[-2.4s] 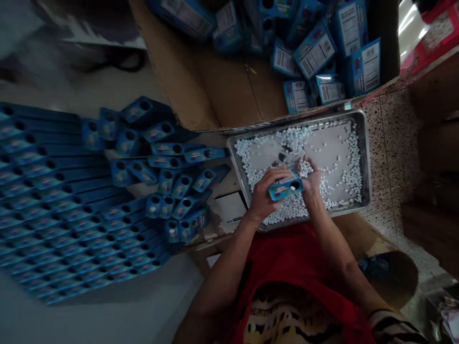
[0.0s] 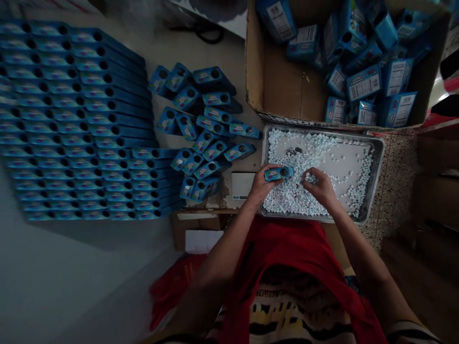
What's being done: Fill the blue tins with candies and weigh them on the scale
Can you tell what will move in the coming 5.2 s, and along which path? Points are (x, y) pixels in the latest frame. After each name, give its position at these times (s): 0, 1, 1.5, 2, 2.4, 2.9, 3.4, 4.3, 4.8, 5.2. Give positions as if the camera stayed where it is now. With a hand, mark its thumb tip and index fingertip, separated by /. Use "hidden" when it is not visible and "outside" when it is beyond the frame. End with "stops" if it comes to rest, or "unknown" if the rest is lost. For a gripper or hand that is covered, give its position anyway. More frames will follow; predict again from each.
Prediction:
blue candy tin: (278, 174) (261, 164) (190, 25) (200, 57) stops
blue candy tin: (276, 18) (276, 18) (276, 18) (274, 18) (298, 5) (272, 197) (284, 170) (285, 165) (291, 170) (289, 172)
left hand: (285, 179)/(280, 168) (264, 170)/(261, 159) (202, 48)/(188, 18) (179, 53)/(175, 36) (186, 120)/(187, 112) (275, 202)/(279, 182) (290, 171)/(285, 161) (291, 168)/(284, 160) (291, 173)/(293, 163) (287, 178)/(289, 167)
right hand: (304, 183)/(302, 179) (313, 180)/(314, 178) (310, 32)/(311, 24) (279, 13)/(276, 8) outside (286, 187)/(283, 194) (317, 188)/(324, 178) (330, 162)/(329, 165) (328, 153)/(322, 158) (331, 154)/(318, 160)

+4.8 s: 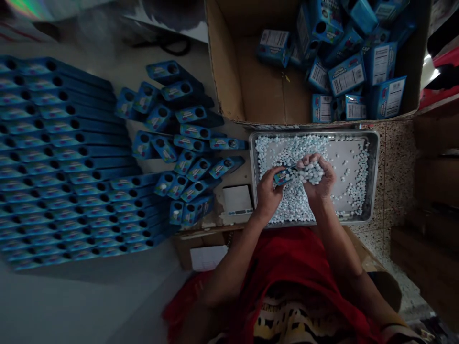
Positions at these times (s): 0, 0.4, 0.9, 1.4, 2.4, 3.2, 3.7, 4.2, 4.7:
blue candy tin: (285, 177) (283, 180) (282, 181) (283, 181) (301, 165) (292, 183) (294, 180) (288, 175) (279, 175)
left hand: (284, 181)/(285, 170) (281, 186)/(281, 175) (281, 188)/(281, 176) (285, 186)/(283, 176) (297, 169)/(289, 160) (299, 188)/(294, 175) (301, 185)/(295, 173) (292, 178)/(286, 169) (282, 182)/(275, 171)
right hand: (318, 157)/(313, 163) (321, 158)/(308, 166) (320, 166)/(303, 174) (309, 177)/(291, 173) (316, 165)/(303, 162) (340, 165)/(327, 171) (339, 160)/(323, 174) (338, 161)/(336, 166) (324, 168)/(322, 172)

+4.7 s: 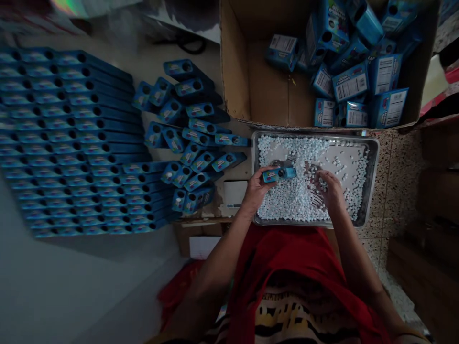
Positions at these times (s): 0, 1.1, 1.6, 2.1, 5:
blue candy tin: (277, 175) hidden (165, 192) stops
blue candy tin: (351, 83) (351, 83) (324, 93) (293, 134) (304, 176)
right hand: (321, 172)/(319, 176) (366, 98)/(373, 86) (321, 100)/(334, 94) (301, 132)/(307, 123) (325, 160)/(313, 165)

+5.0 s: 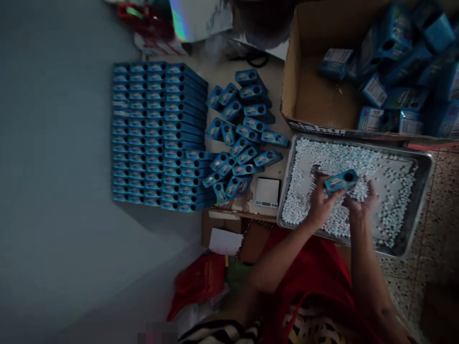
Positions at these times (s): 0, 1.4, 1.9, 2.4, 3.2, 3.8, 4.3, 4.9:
blue candy tin: (341, 182) (310, 182) (322, 150) (338, 164) (309, 175) (311, 174) (312, 178) (312, 181)
left hand: (342, 190)/(334, 182) (313, 189)/(307, 180) (326, 156)/(319, 144) (339, 173)/(333, 163) (309, 182)/(305, 171) (310, 181)/(308, 171) (317, 184)/(313, 174) (313, 186)/(313, 178)
right hand: (365, 168)/(352, 172) (340, 186)/(319, 182) (363, 161)/(376, 151) (351, 167)/(337, 168) (340, 154)/(331, 169) (351, 155)/(342, 165) unknown

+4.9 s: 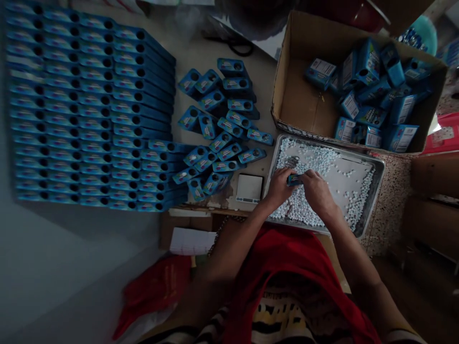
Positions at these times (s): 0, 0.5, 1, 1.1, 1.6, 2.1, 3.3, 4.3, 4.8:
blue candy tin: (295, 180) (283, 175) (285, 182) (287, 183) (289, 183) (286, 180) (286, 188) (151, 215) (125, 222)
left hand: (296, 185)/(297, 177) (287, 181)/(282, 172) (287, 187)/(284, 178) (289, 188)/(286, 180) (292, 189)/(290, 180) (290, 183)/(286, 175) (288, 193)/(287, 184) (165, 221)/(139, 212) (138, 226)/(123, 217)
right hand: (306, 184)/(295, 184) (308, 158)/(319, 152) (315, 171)/(313, 178) (319, 171)/(312, 176) (316, 172)/(310, 186) (325, 176)/(322, 189) (297, 191)/(293, 185) (234, 218)/(234, 203) (237, 210)/(238, 199)

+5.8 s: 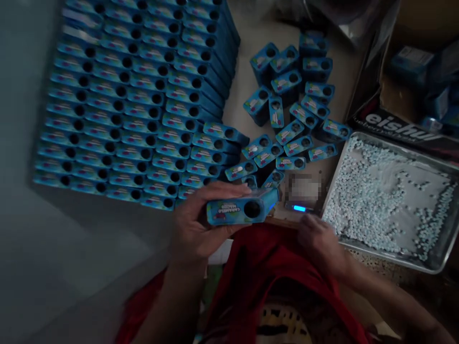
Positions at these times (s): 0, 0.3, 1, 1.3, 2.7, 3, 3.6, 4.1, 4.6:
blue candy tin: (239, 210) (268, 231) (209, 316) (215, 287) (264, 247) (272, 239) (292, 221) (305, 206) (303, 217)
left hand: (257, 219)/(239, 199) (276, 239)/(259, 212) (221, 306)/(212, 280) (225, 286)/(220, 259) (267, 251)/(263, 233) unknown
right hand: (301, 229)/(298, 234) (352, 228)/(352, 220) (343, 223)/(358, 217) (346, 226)/(348, 217) (375, 214)/(374, 213) (362, 197)/(369, 189) (349, 191)/(366, 179) (354, 191)/(355, 188) (402, 203)/(405, 206)

